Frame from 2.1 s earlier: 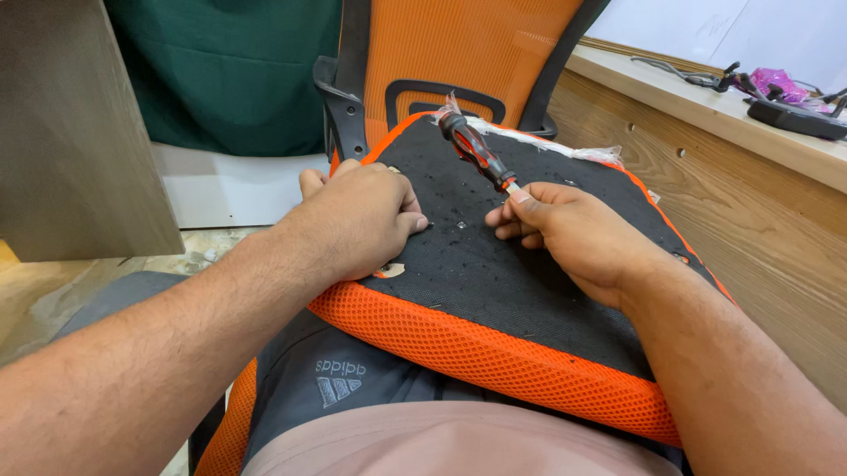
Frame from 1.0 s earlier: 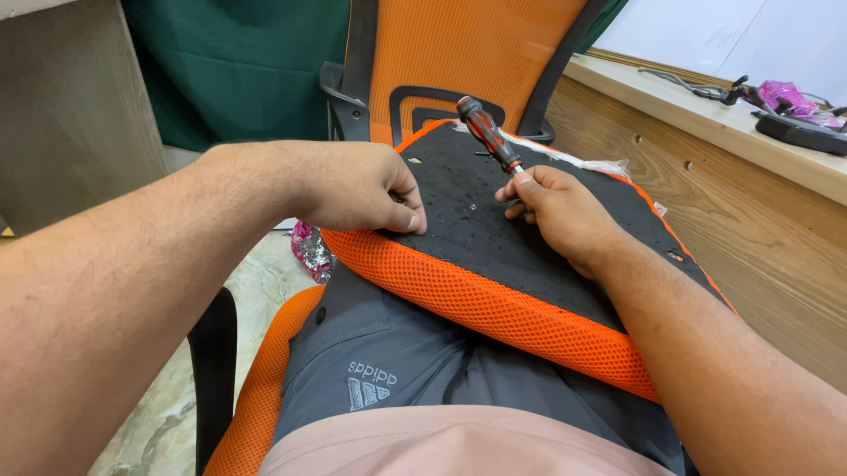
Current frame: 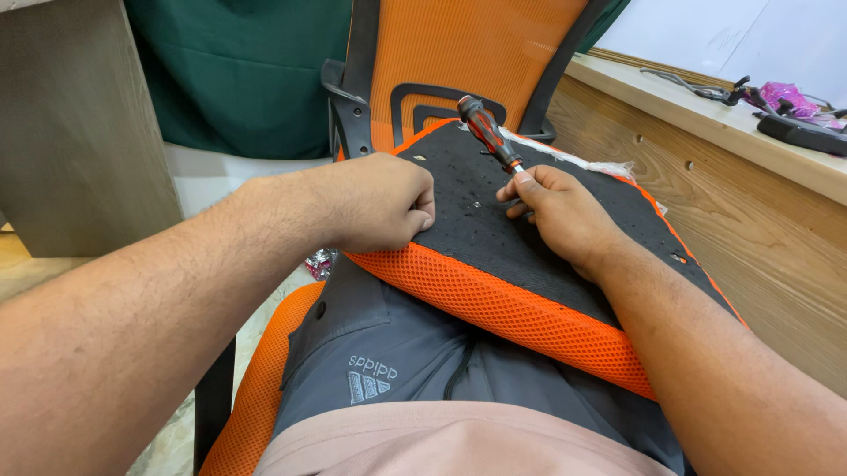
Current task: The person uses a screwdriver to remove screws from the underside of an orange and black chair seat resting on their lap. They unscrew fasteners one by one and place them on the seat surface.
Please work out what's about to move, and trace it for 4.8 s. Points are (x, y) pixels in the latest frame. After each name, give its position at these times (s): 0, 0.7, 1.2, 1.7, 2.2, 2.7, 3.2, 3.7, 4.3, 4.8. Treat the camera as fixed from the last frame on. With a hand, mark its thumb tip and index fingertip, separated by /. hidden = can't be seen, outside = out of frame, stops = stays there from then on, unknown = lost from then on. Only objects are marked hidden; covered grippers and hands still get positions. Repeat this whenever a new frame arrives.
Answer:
red and black screwdriver: (512, 163) (512, 162) (513, 164) (514, 163) (515, 161) (504, 107) (482, 79) (476, 87) (469, 89) (442, 86)
small black screw: hidden hidden hidden (433, 226) (431, 211) (429, 196) (427, 182) (426, 186) (420, 193) (421, 195)
left hand: (426, 225)/(414, 230) (412, 227)/(405, 226) (399, 221)/(412, 209) (429, 228)/(423, 222) (436, 204)/(430, 209) (430, 187)/(423, 195) (433, 194)/(408, 189) (430, 196)/(409, 192) (424, 206)/(417, 203) (434, 209)/(416, 203)
right hand: (519, 176)/(504, 199) (518, 178)/(504, 201) (520, 177)/(505, 200) (519, 176)/(506, 199) (522, 176)/(507, 198) (482, 131)/(467, 136) (461, 108)/(451, 118) (455, 120)/(447, 122) (442, 126)/(441, 127) (436, 121)/(413, 122)

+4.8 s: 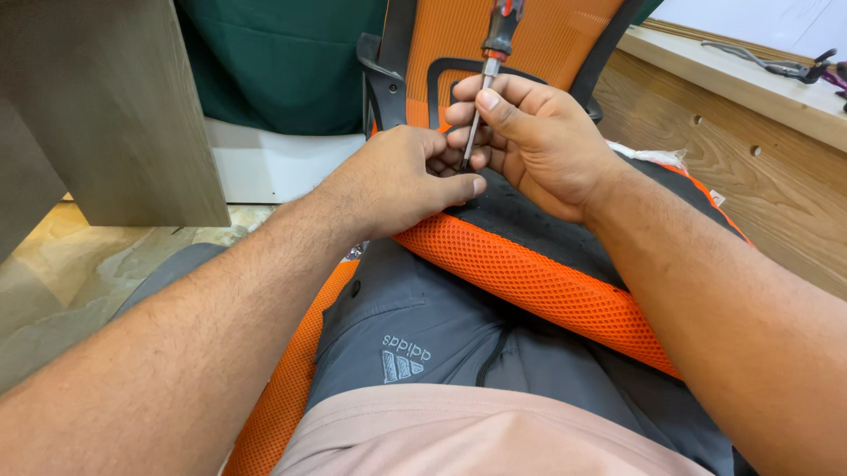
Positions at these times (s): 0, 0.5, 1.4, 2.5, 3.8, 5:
red and black screwdriver: (495, 52) (512, 59) (510, 56) (522, 56) (525, 42) (466, 59)
small black screw: (463, 173) (459, 177) hidden (461, 177) (464, 172) (445, 185)
left hand: (477, 189)/(457, 183) (479, 191)/(460, 183) (478, 179)/(458, 185) (477, 186)/(453, 181) (483, 189)/(460, 181) (462, 201)/(444, 205)
right hand: (486, 91)/(460, 93) (482, 104)/(480, 106) (517, 72)/(469, 87) outside/(512, 30) outside/(531, 25) outside/(476, 47)

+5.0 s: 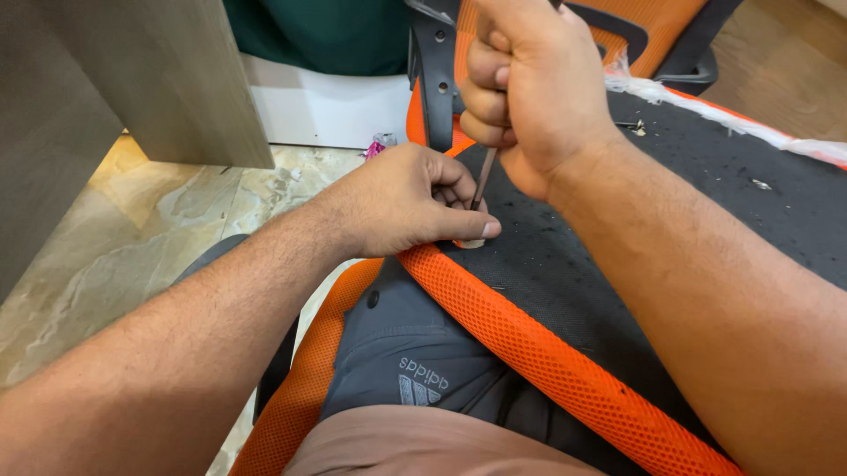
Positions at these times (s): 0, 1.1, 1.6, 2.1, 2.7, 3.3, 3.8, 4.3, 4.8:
red and black screwdriver: (519, 73) (517, 82) (488, 85) (474, 85) (501, 85) (497, 80) (503, 96) (526, 93) (513, 80)
small black screw: (474, 212) (452, 195) (454, 188) (454, 193) (455, 196) hidden hidden (467, 203) (461, 193)
left hand: (491, 234)/(471, 232) (459, 207)/(454, 207) (467, 199)/(448, 203) (461, 200)/(453, 202) (468, 211)/(444, 210) (469, 214)/(438, 212) (474, 226)/(470, 214) (465, 219)/(462, 202) (468, 204)/(448, 204)
right hand: outside/(532, 57) outside/(560, 69) (512, 25)/(504, 72) (482, 53)/(460, 82) (534, 55)/(478, 71) (490, 80)/(500, 71) (511, 83)/(500, 98) (543, 65)/(530, 81) (537, 61)/(518, 62)

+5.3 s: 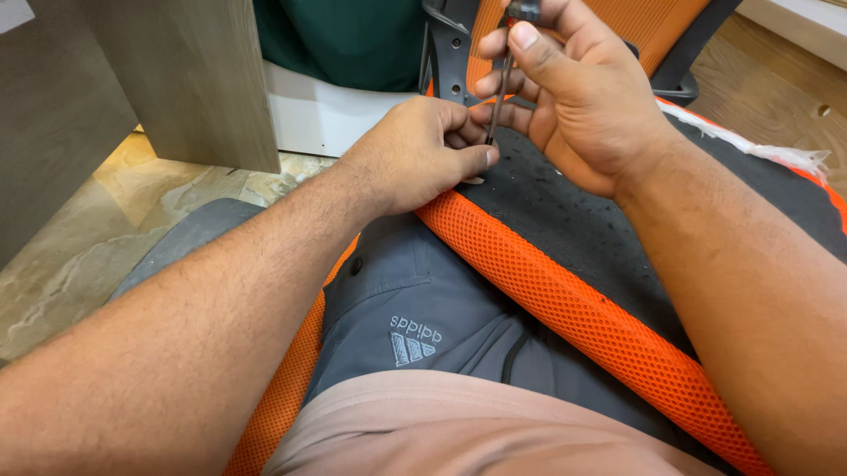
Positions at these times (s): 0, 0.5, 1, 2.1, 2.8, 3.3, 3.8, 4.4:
red and black screwdriver: (519, 20) (550, 27) (555, 27) (531, 19) (529, 16) (523, 15) (543, 20) (537, 27)
left hand: (494, 155)/(485, 153) (500, 168)/(474, 162) (493, 166)/(473, 164) (498, 175)/(467, 143) (487, 170)/(469, 156) (488, 169)/(472, 159) (489, 169)/(468, 163) (505, 188)/(468, 150)
right hand: (524, 31)/(514, 19) (529, 63)/(515, 66) (510, 69)/(514, 70) (504, 69)/(495, 59) (501, 79)/(496, 68) (502, 80)/(486, 70) (511, 78)/(490, 69) (507, 85)/(498, 76)

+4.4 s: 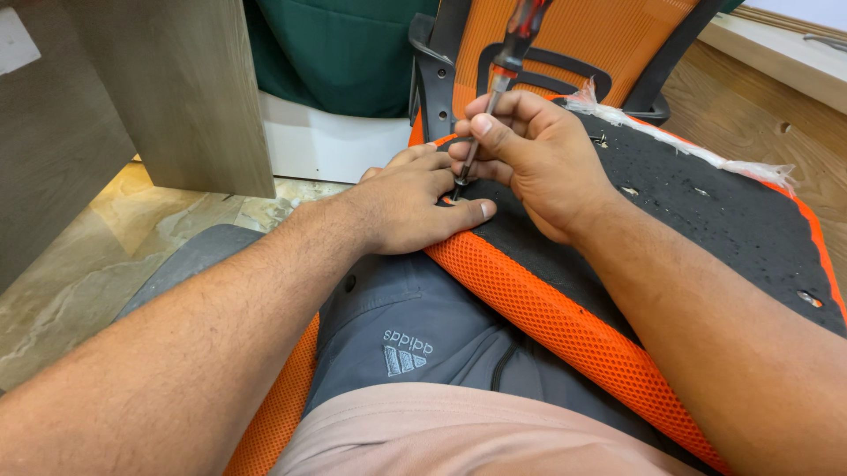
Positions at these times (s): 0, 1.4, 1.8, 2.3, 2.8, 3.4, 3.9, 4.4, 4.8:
left hand: (486, 211)/(452, 176) (492, 214)/(455, 172) (489, 214)/(455, 177) (489, 212)/(456, 163) stops

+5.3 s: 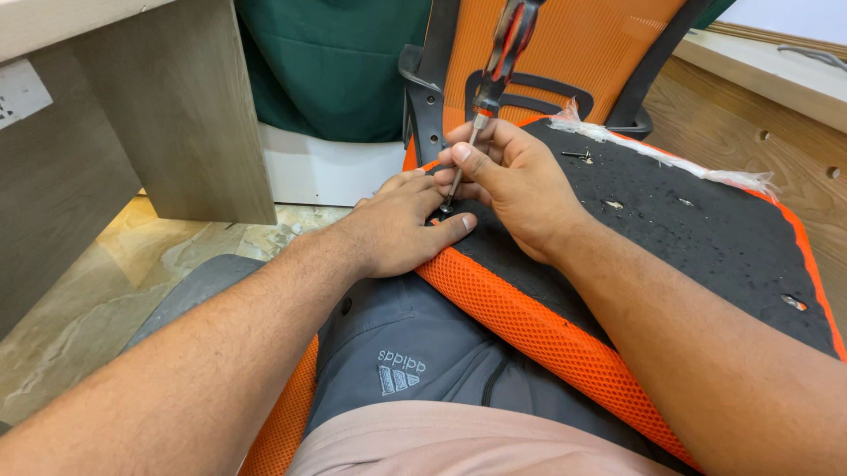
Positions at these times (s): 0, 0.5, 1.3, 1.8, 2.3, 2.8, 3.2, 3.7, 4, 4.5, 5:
red and black screwdriver: (486, 106) (483, 106) (484, 109) (481, 108) (473, 109) (495, 110) (469, 110) (472, 112) (482, 108) (464, 112) (482, 113)
left hand: (469, 225)/(449, 178) (469, 222)/(449, 183) (462, 216)/(448, 193) stops
right hand: (462, 146)/(453, 138) (466, 145)/(453, 136) (457, 140)/(464, 147) (462, 138)/(463, 149) (454, 148)/(454, 150) (465, 146)/(464, 153) (457, 151)/(453, 160) (450, 156)/(458, 160) (465, 149)/(452, 148) (453, 159)/(445, 163) (456, 152)/(459, 159)

